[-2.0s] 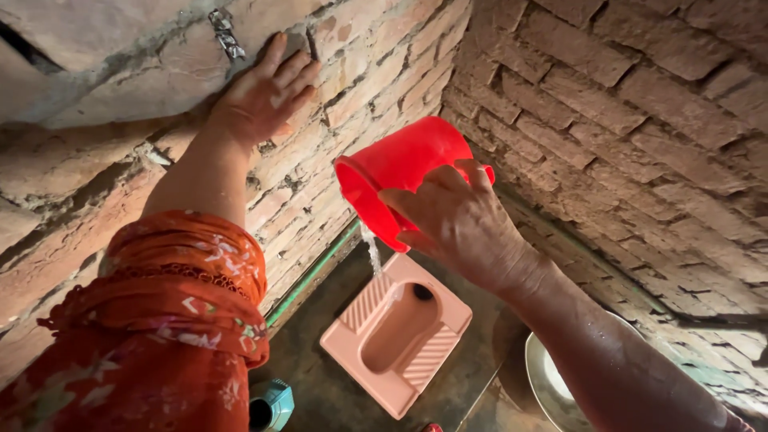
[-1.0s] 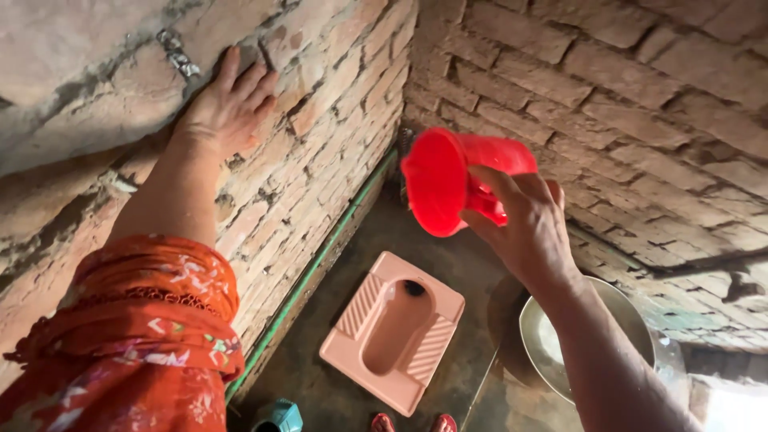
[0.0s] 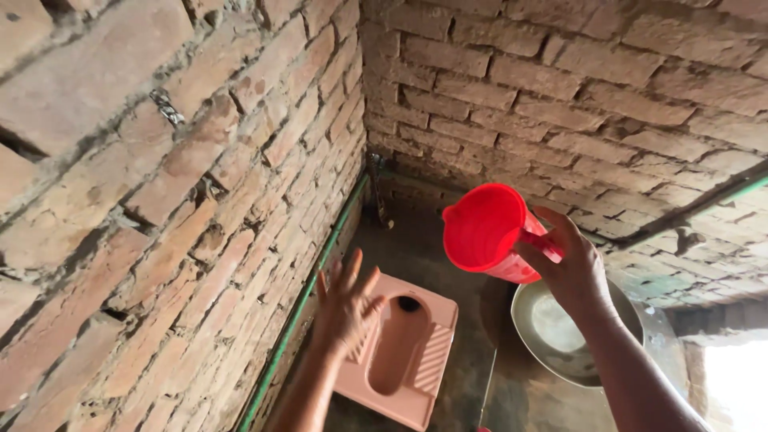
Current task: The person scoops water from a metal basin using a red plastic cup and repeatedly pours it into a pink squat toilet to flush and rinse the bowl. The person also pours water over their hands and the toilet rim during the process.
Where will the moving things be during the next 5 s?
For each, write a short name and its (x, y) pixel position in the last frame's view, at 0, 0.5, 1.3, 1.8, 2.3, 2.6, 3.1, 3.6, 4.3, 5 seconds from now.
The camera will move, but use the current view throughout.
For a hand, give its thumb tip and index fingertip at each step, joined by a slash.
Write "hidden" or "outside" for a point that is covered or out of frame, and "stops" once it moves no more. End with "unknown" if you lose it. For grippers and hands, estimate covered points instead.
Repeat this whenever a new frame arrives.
red plastic mug: (498, 235) (535, 233) (647, 274) (652, 312) (615, 333) (596, 333) (578, 318) (584, 292) (566, 319) (600, 329)
left hand: (386, 297)/(374, 267) (456, 319)/(438, 296) (543, 371)/(521, 349) outside/(536, 417) (569, 429)/(547, 414) (558, 398)/(540, 386) (539, 378)/(526, 372) (535, 377)/(524, 371) (538, 380)/(527, 374) (562, 421)/(546, 405)
right hand: (519, 248)/(540, 208) (560, 239)/(572, 199) (683, 275)/(689, 229) (688, 312)/(686, 266) (633, 329)/(630, 297) (609, 341)/(606, 308) (592, 332)/(587, 300) (586, 312)/(597, 289) (577, 332)/(578, 309) (630, 337)/(611, 325)

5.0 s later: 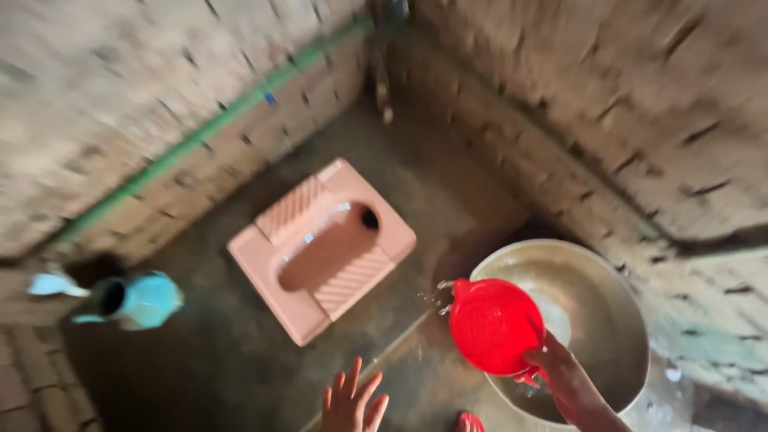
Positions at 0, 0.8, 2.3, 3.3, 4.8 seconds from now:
red plastic mug: (497, 326) (319, 302) hidden hidden hidden
left hand: (384, 401)/(376, 374) outside (201, 137)/(193, 132) (153, 140)/(142, 100) outside
right hand: (527, 355)/(517, 330) (514, 323)/(457, 297) unknown

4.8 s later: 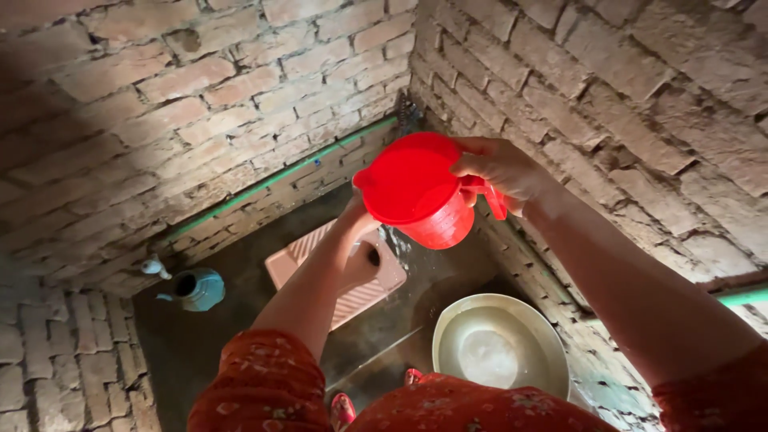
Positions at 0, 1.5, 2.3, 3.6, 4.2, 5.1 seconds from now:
red plastic mug: (418, 190) (368, 192) (294, 208) (192, 219) (209, 159) (240, 102)
left hand: (402, 196)/(400, 178) (353, 195)/(355, 185) (287, 201)/(302, 197) (230, 235)/(227, 214) (234, 185)/(233, 173) (244, 147)/(239, 143)
right hand: (453, 169)/(433, 155) (398, 168)/(375, 152) (319, 181)/(300, 168) (204, 189)/(189, 179) (216, 124)/(208, 116) (237, 62)/(235, 60)

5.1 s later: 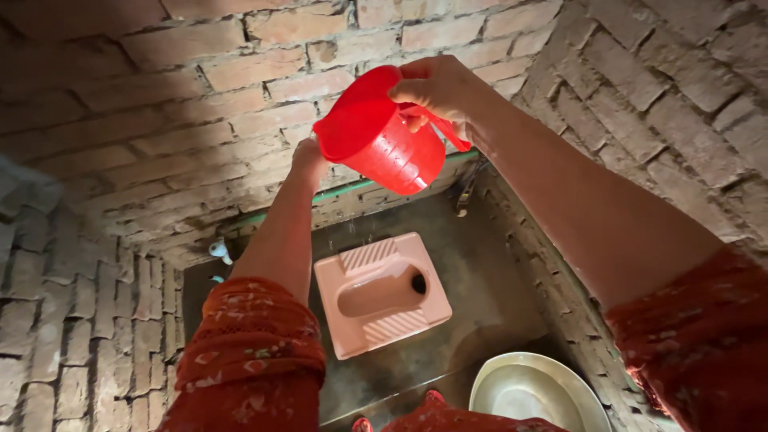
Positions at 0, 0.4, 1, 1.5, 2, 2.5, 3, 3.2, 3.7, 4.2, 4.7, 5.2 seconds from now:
red plastic mug: (380, 132) (395, 122) (437, 116) (490, 111) (485, 112) (436, 109) (393, 120) (375, 129) (335, 154) (355, 164) (416, 167) (486, 161)
left hand: (335, 156)/(331, 151) (334, 122)/(332, 124) (362, 112)/(370, 112) (414, 106)/(426, 105) (404, 114)/(410, 114) (367, 115)/(378, 108) (332, 130)/(344, 121) (306, 141)/(316, 133) (285, 157)/(292, 157) (315, 183)/(311, 189) (381, 187)/(390, 208) (445, 187)/(445, 201)
right hand: (394, 92)/(386, 87) (406, 88)/(396, 80) (452, 88)/(442, 71) (505, 84)/(496, 65) (496, 85)/(489, 68) (444, 82)/(438, 61) (399, 95)/(390, 71) (381, 107)/(368, 80) (336, 129)/(326, 97) (353, 139)/(343, 111) (416, 140)/(406, 115) (495, 134)/(481, 106)

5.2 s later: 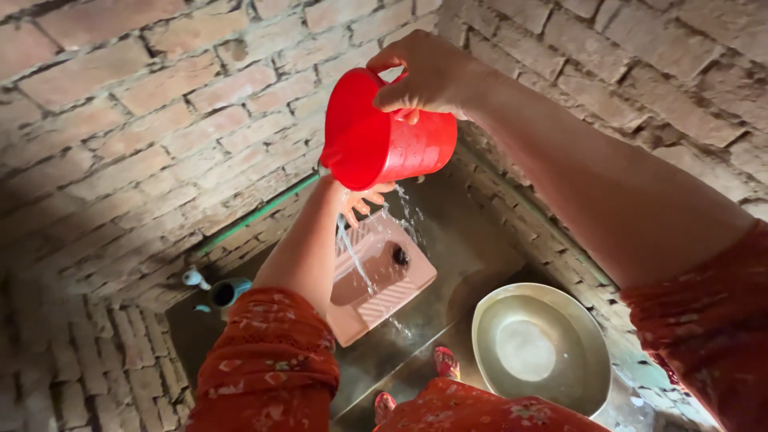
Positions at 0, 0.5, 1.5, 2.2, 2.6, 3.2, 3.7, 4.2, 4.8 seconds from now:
red plastic mug: (386, 131) (429, 108) (367, 97) (308, 119) (273, 144) (259, 167) (271, 154) (305, 138) (363, 110)
left hand: (382, 170)/(389, 183) (410, 171)/(409, 169) (351, 151)/(351, 138) (321, 180)/(322, 170) (303, 201)/(304, 193) (299, 234)/(295, 228) (314, 217)/(313, 212) (347, 212)/(347, 210) (389, 178)/(388, 176)
right hand: (384, 104)/(368, 80) (427, 84)/(413, 64) (366, 78)/(353, 39) (305, 104)/(283, 67) (270, 134)/(242, 94) (258, 155)/(228, 115) (273, 149)/(236, 110) (309, 131)/(278, 88) (368, 107)/(343, 69)

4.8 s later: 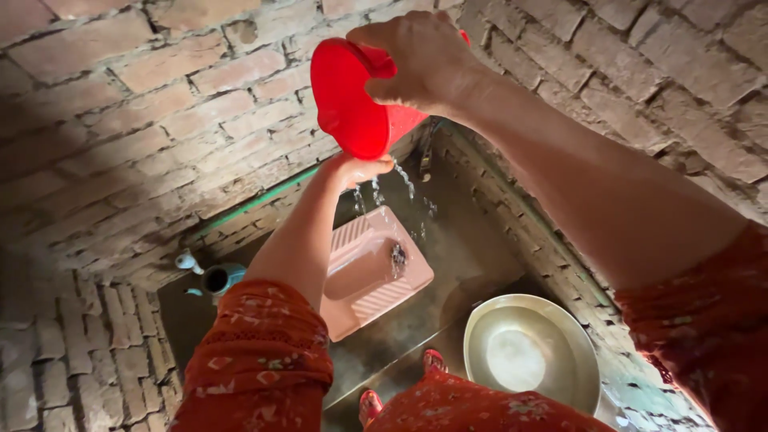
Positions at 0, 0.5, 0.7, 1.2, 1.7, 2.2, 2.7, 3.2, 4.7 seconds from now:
red plastic mug: (373, 94) (368, 67) (354, 62) (323, 64) (316, 77) (318, 81) (326, 98) (331, 110) (415, 187)
left hand: (394, 168)/(392, 165) (381, 141)/(377, 129) (372, 135)/(366, 121) (318, 148)/(311, 143) (333, 157)/(331, 147) (322, 160)/(314, 165) (322, 168)/(320, 168) (322, 174)/(317, 171) (360, 193)/(353, 200)
right hand: (379, 90)/(356, 46) (373, 71)/(349, 18) (357, 71)/(328, 11) (329, 91)/(291, 24) (322, 112)/(281, 51) (331, 123)/(295, 65) (336, 136)/(303, 81) (340, 147)/(308, 93) (421, 209)/(418, 157)

